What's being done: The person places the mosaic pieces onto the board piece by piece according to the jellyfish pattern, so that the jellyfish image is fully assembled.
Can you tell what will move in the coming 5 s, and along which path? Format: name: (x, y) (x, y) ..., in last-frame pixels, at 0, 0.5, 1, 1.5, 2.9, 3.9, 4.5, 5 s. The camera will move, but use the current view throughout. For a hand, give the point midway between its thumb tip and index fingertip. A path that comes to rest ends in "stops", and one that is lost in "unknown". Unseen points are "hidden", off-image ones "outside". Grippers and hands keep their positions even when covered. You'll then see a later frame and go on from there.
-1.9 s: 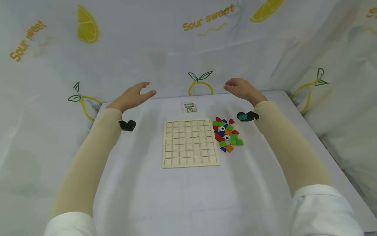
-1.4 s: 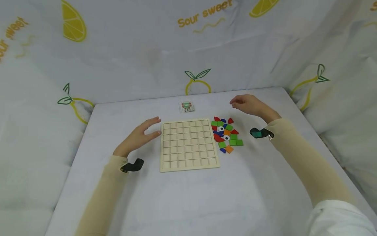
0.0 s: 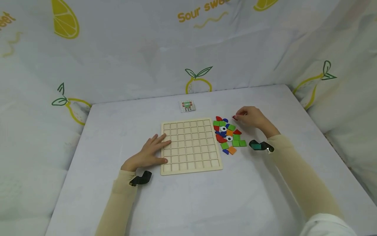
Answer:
red quarter-circle piece: (235, 117) (223, 111) (209, 115) (203, 121) (200, 129) stops
right hand: (240, 117) (229, 109) (215, 113) (209, 120) (205, 127) (218, 112) (232, 111) (227, 116)

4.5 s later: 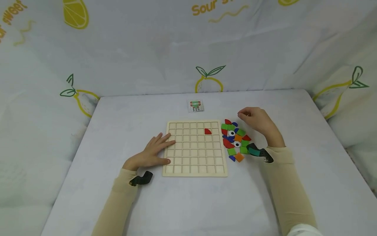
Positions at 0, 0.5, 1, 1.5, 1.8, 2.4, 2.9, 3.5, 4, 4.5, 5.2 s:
green square piece: (230, 127) (230, 127) (230, 127) (230, 127) (230, 127) (230, 126) (230, 122) (230, 121) (221, 114) (208, 118) (201, 131)
right hand: (243, 115) (237, 119) (233, 122) (232, 123) (233, 122) (235, 126) (235, 122) (235, 120) (228, 114) (214, 116) (205, 128)

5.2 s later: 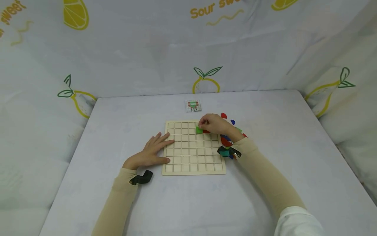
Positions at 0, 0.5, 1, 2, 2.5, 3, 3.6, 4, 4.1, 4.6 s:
green square piece: (239, 130) (239, 130) (239, 130) (239, 130) (239, 130) (239, 130) (238, 131) (239, 129) (239, 128) (237, 123)
right hand: (203, 127) (203, 128) (202, 125) (233, 114) (239, 118) (242, 126) (242, 130) (243, 128) (243, 128) (242, 121)

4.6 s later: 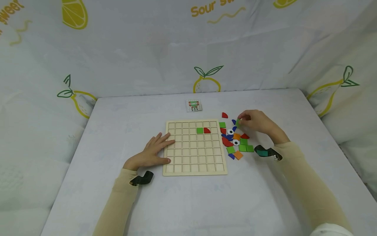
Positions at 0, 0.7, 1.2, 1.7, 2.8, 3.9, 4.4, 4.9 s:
green square piece: (238, 123) (216, 112) (201, 115) (195, 119) (192, 131) stops
right hand: (243, 121) (222, 110) (207, 113) (200, 117) (196, 129) (215, 116) (225, 118) (226, 123)

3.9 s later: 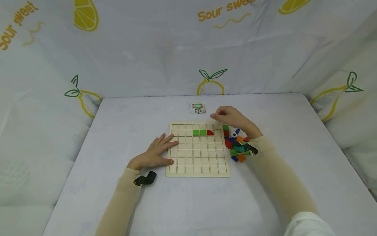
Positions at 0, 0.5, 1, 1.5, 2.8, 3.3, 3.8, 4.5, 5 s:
green square piece: (226, 128) (226, 128) (225, 127) (225, 126) (207, 117) (195, 119) (189, 127) (188, 132) (189, 132)
right hand: (219, 118) (229, 121) (230, 126) (231, 126) (212, 116) (201, 117) (194, 124) (193, 130) (193, 131)

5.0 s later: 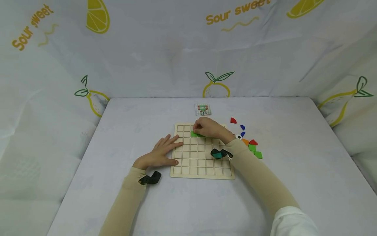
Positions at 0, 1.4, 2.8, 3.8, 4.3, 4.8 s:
red quarter-circle piece: (232, 136) (232, 136) (232, 135) (212, 123) (198, 123) (190, 129)
right hand: (198, 132) (234, 120) (235, 134) (218, 122) (203, 122) (195, 127)

